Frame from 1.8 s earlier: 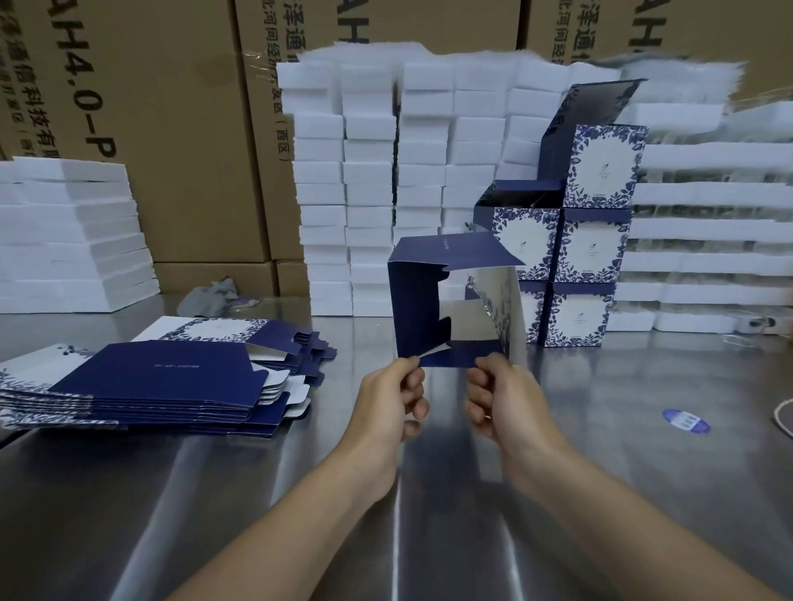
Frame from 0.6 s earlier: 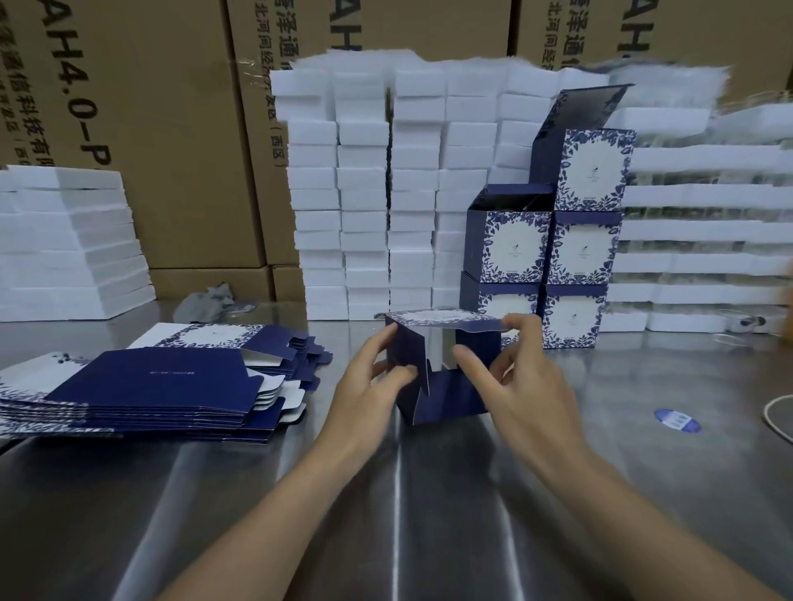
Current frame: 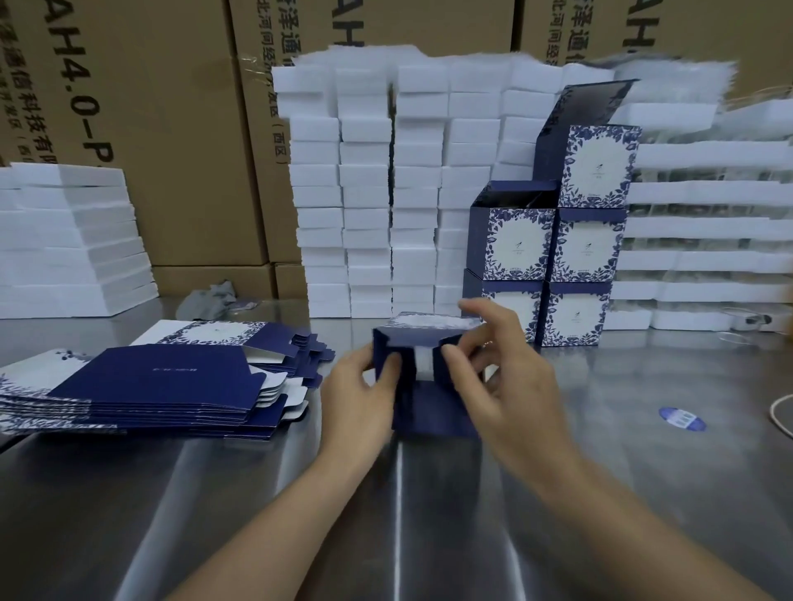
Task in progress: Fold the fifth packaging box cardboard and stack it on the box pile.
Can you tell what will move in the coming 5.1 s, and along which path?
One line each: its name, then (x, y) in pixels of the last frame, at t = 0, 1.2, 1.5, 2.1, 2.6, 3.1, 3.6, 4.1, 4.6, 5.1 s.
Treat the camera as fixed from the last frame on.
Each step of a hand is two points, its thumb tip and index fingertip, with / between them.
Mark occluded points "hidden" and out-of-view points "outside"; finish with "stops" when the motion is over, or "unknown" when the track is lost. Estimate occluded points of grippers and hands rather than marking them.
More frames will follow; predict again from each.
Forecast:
navy floral packaging box: (429, 373) (426, 306) (446, 298) (454, 305) (441, 309) (443, 314) (445, 347) (419, 330) (424, 343) (425, 345)
left hand: (391, 354)/(403, 355) (392, 362)/(399, 382) (406, 347)/(409, 383) (430, 362)/(438, 403) (406, 362)/(407, 393) (409, 363)/(408, 391) (424, 378)/(384, 302) (425, 384)/(391, 326) (418, 352)/(381, 331) (421, 377)/(384, 334)
right hand: (451, 350)/(460, 315) (462, 356)/(460, 381) (461, 365)/(462, 384) (440, 372)/(444, 400) (462, 371)/(458, 389) (469, 352)/(467, 335) (503, 333)/(498, 315) (467, 397)/(455, 320) (438, 360)/(461, 336) (444, 382)/(469, 338)

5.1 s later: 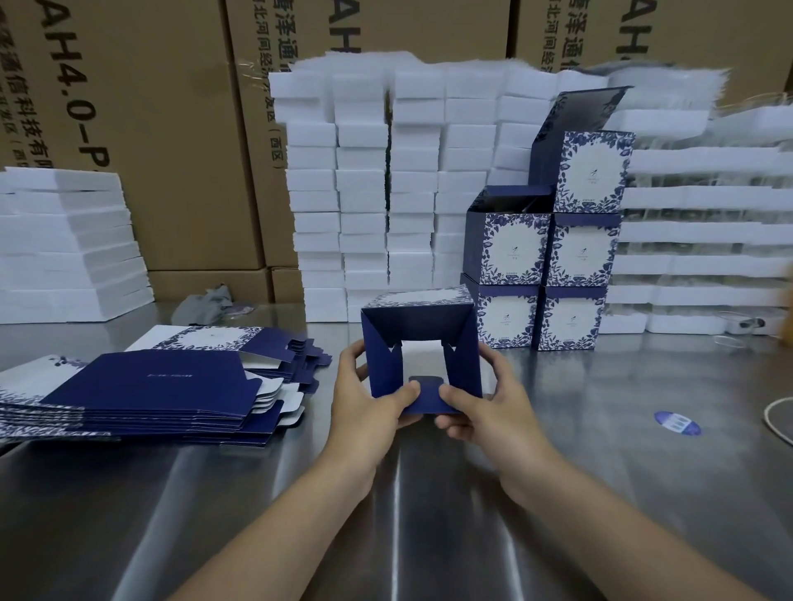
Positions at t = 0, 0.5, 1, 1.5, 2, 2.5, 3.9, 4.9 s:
navy floral packaging box: (421, 351) (434, 315) (456, 314) (440, 312) (422, 320) (422, 331) (450, 383) (433, 373)
left hand: (417, 382)/(380, 339) (412, 372)/(417, 393) (426, 378)/(424, 406) (412, 373)/(408, 403) (410, 378)/(408, 410) (407, 349)/(359, 309) (434, 370)/(404, 330) (426, 374)/(408, 349)
right hand: (440, 387)/(465, 343) (431, 375)/(429, 393) (443, 383)/(442, 407) (449, 385)/(444, 403) (444, 389)/(449, 409) (460, 384)/(470, 403) (469, 361)/(482, 353) (444, 377)/(462, 352)

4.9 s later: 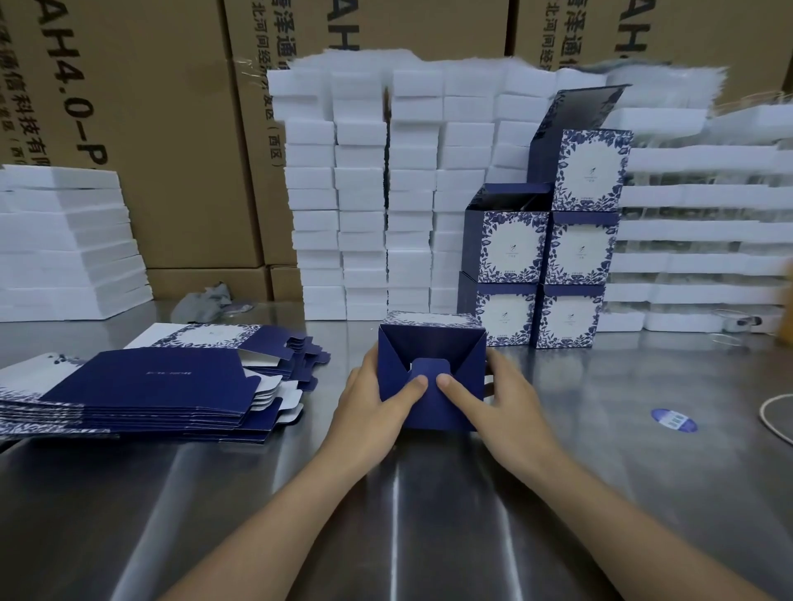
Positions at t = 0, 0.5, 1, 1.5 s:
navy floral packaging box: (431, 371) (432, 373) (438, 368) (427, 345)
left hand: (424, 371)/(407, 347) (426, 372)/(407, 345) (408, 338)/(415, 331) (390, 313)/(369, 293)
right hand: (442, 374)/(460, 350) (439, 378)/(463, 352) (482, 336)/(466, 352) (449, 391)/(466, 324)

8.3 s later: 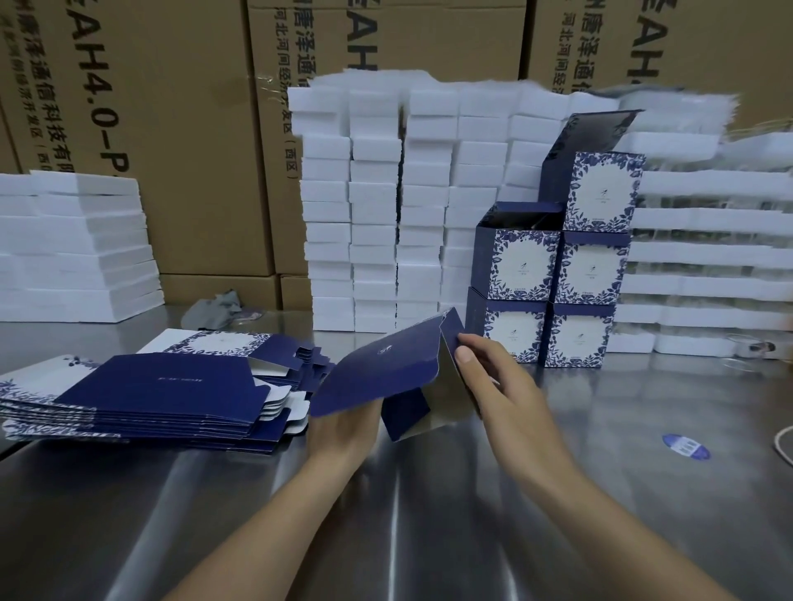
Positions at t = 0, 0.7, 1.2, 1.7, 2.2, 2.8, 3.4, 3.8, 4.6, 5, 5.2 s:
navy floral packaging box: (419, 373) (420, 371) (442, 381) (478, 351) (482, 335) (492, 326) (470, 328) (451, 333) (462, 334) (463, 325) (446, 329)
left hand: (374, 377)/(376, 382) (406, 345)/(386, 364) (429, 366)/(400, 337) (465, 371)/(394, 299) (444, 389)/(450, 415) (435, 390)/(437, 417) (430, 390)/(427, 417) (423, 386)/(432, 417) (420, 388)/(427, 417) (421, 381)/(424, 416) unknown
right hand: (463, 351)/(455, 336) (451, 354)/(465, 331) (429, 384)/(468, 338) (490, 372)/(472, 368) (472, 388)/(463, 406) (451, 402)/(453, 420) (458, 395)/(462, 417) (475, 393)/(479, 409) (488, 378)/(498, 405) (454, 385)/(454, 413) unknown

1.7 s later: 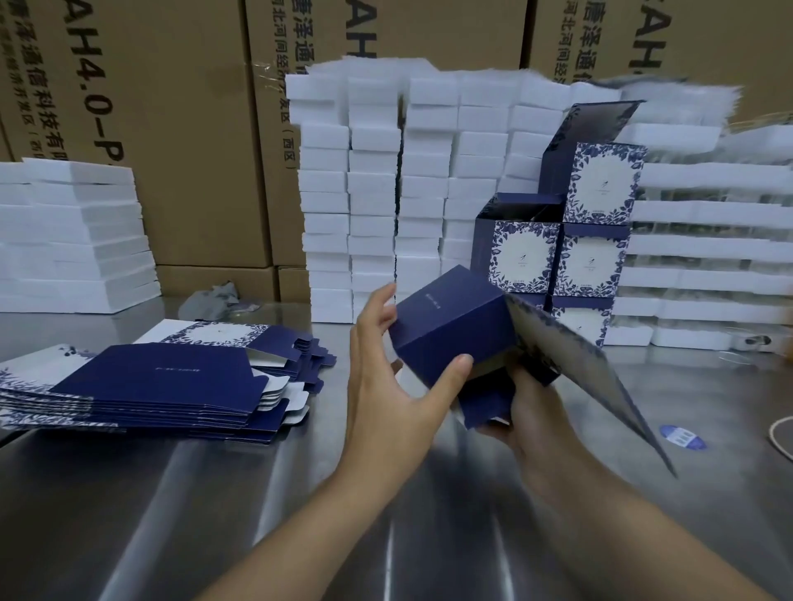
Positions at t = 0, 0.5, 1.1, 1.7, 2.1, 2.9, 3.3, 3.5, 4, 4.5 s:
navy floral packaging box: (477, 341) (481, 325) (491, 316) (469, 318) (450, 323) (462, 325) (463, 316) (445, 319) (405, 327) (440, 333)
left hand: (464, 361)/(394, 288) (443, 379)/(449, 405) (434, 380)/(436, 407) (429, 381)/(426, 407) (422, 376)/(431, 407) (419, 378)/(426, 407) (420, 371)/(423, 405) unknown
right hand: (489, 362)/(471, 359) (471, 378)/(462, 397) (450, 392)/(452, 410) (457, 385)/(461, 406) (474, 383)/(478, 399) (487, 369)/(497, 395) (452, 375)/(453, 403) unknown

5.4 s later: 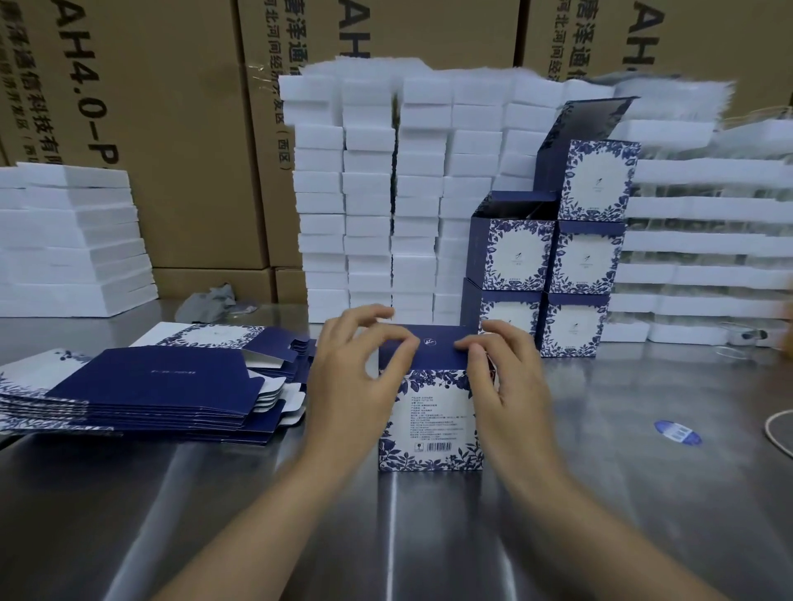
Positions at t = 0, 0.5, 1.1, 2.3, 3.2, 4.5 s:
navy floral packaging box: (430, 399) (432, 392) (428, 386) (437, 375) stops
left hand: (412, 339)/(414, 338) (431, 367)/(436, 355) (412, 360)/(418, 347) (415, 391)/(420, 335) (423, 371)/(428, 374) (418, 381)/(399, 327)
right hand: (477, 349)/(454, 347) (449, 364)/(442, 357) (457, 361)/(451, 350) (462, 387)/(460, 329) (450, 373)/(444, 380) (453, 388)/(464, 347)

